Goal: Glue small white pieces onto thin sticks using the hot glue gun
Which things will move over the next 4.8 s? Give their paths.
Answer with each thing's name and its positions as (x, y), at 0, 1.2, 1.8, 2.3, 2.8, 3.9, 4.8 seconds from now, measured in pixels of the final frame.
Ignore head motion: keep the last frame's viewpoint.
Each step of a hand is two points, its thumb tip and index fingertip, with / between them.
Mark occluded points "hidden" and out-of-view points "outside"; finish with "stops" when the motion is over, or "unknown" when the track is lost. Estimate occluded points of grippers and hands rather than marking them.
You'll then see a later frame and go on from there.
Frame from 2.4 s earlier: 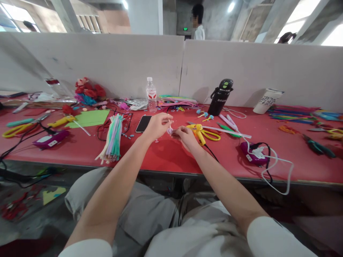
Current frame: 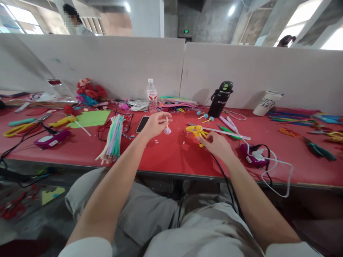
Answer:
thin stick with pale pink flower head: (168, 128) (168, 130) (168, 128) (157, 121) (158, 122) (167, 139) (167, 134)
yellow hot glue gun: (198, 132) (189, 132) (189, 133) (195, 132) stops
left hand: (168, 123)/(171, 118) (169, 125)/(172, 120) (168, 124)/(170, 118) (157, 116)/(159, 110) (158, 117)/(160, 111) (173, 130)/(175, 131) (172, 126)/(172, 124)
right hand: (197, 138)/(206, 142) (185, 138)/(186, 143) (185, 139)/(185, 143) (191, 138)/(197, 138) (163, 157)/(162, 156) (173, 130)/(173, 133) (177, 132)/(176, 133)

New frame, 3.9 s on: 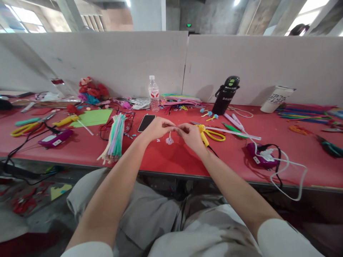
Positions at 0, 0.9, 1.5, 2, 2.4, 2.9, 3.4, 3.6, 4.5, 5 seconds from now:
thin stick with pale pink flower head: (170, 138) (170, 132) (171, 132) (171, 133) (170, 131) (175, 129) (176, 129) (177, 129) (176, 130) (174, 128)
left hand: (176, 129)/(177, 129) (175, 124)/(175, 122) (175, 124)/(175, 122) (175, 125)/(176, 123) (175, 122)/(175, 120) (177, 121)/(178, 117) (174, 125)/(176, 122) (174, 126)/(176, 124) (176, 126)/(177, 125) (174, 124)/(175, 122)
right hand: (176, 129)/(176, 131) (180, 131)/(179, 131) (176, 135)/(176, 136) (176, 135)/(176, 137) (176, 134)/(174, 136) (180, 130)/(181, 132) (179, 130)/(187, 136) (179, 130)/(187, 136) (179, 131)/(184, 137) (182, 131)/(182, 134)

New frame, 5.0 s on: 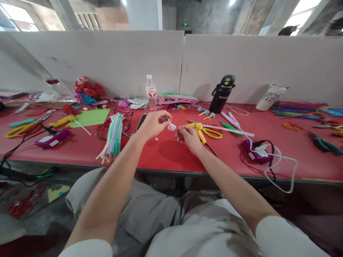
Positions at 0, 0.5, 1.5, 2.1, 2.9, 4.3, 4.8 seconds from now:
thin stick with pale pink flower head: (171, 126) (171, 128) (172, 131) (171, 129) (173, 130) (166, 120) (168, 123)
left hand: (171, 122)/(172, 121) (170, 123)/(171, 122) (172, 127)/(174, 126) (172, 124)/(172, 123) (173, 125)/(174, 123) (163, 119)/(163, 116) (164, 118)/(164, 117)
right hand: (179, 129)/(179, 133) (177, 131)/(179, 135) (175, 132)/(177, 135) (179, 128)/(177, 131) (174, 132)/(172, 131) (177, 128)/(175, 132) (173, 134)/(176, 139)

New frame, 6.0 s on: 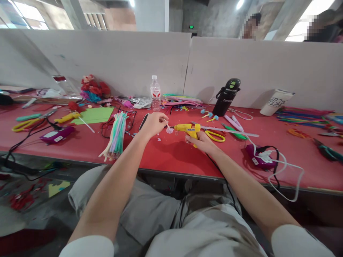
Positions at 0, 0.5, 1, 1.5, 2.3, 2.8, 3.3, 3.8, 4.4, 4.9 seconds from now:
thin stick with pale pink flower head: (169, 128) (170, 129) (171, 129) (162, 124) (160, 124) (163, 125) (170, 132) (173, 136) (175, 137) (176, 139)
yellow hot glue gun: (190, 130) (190, 130) (190, 131) (192, 132) (202, 130) stops
small white piece: (188, 142) (188, 142) (188, 142) (188, 142) (188, 142) (186, 141) (176, 130) (179, 130) stops
left hand: (168, 122)/(169, 121) (169, 123)/(169, 122) (169, 123)/(169, 122) (160, 118)/(161, 116) (158, 117)/(159, 116) (161, 119)/(162, 118) (169, 125)/(171, 124) (174, 128)/(175, 128) (175, 129)/(176, 130) (178, 130)/(178, 132)
right hand: (186, 137)/(186, 139) (186, 137)/(189, 141) (186, 138)/(189, 142) (189, 137)/(190, 138) (197, 143)/(195, 143) (188, 141)/(186, 142) (178, 132)/(176, 131) (181, 130)/(179, 132) (183, 129)/(182, 129) (180, 130)/(180, 133)

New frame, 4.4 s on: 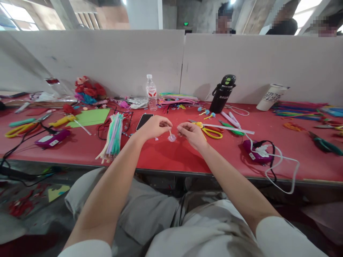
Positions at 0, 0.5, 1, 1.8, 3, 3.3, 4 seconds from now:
thin stick with pale pink flower head: (171, 136) (173, 138) (172, 140) (170, 135) (169, 134) (172, 128) (176, 130)
small white piece: (177, 128) (175, 128) (175, 129) (175, 133) (172, 135) hidden hidden
left hand: (171, 129)/(173, 129) (174, 129)/(174, 131) (174, 130)/(174, 132) (170, 126)/(171, 126) (172, 126)/(171, 128) (171, 121)/(171, 122) (177, 124)/(178, 124)
right hand: (179, 127)/(179, 128) (176, 129)/(177, 132) (176, 129)/(176, 132) (177, 134)/(176, 135) (174, 137)/(172, 138) (179, 130)/(178, 129) (178, 130)/(180, 130)

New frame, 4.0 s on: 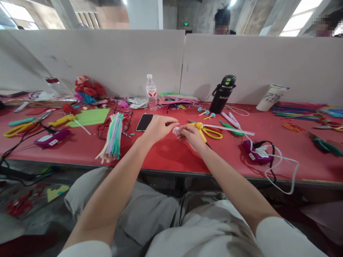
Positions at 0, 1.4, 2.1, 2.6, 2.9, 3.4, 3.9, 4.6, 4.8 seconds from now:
thin stick with pale pink flower head: (176, 130) (174, 127) (171, 128) (171, 129) stops
yellow hot glue gun: (199, 128) (199, 128) (199, 128) (199, 128) (199, 128) (199, 130) (195, 125) (191, 129) (191, 130)
left hand: (177, 124)/(178, 124) (173, 120)/(174, 120) (170, 118)/(172, 116) (169, 119)/(170, 115) stops
right hand: (178, 130)/(180, 130) (180, 130)/(181, 130) (184, 128)/(187, 134) (182, 131)/(182, 134) (180, 135)/(187, 139) (195, 138)/(206, 139) (191, 132)/(191, 132) (189, 132)/(191, 141) (189, 133)/(191, 141)

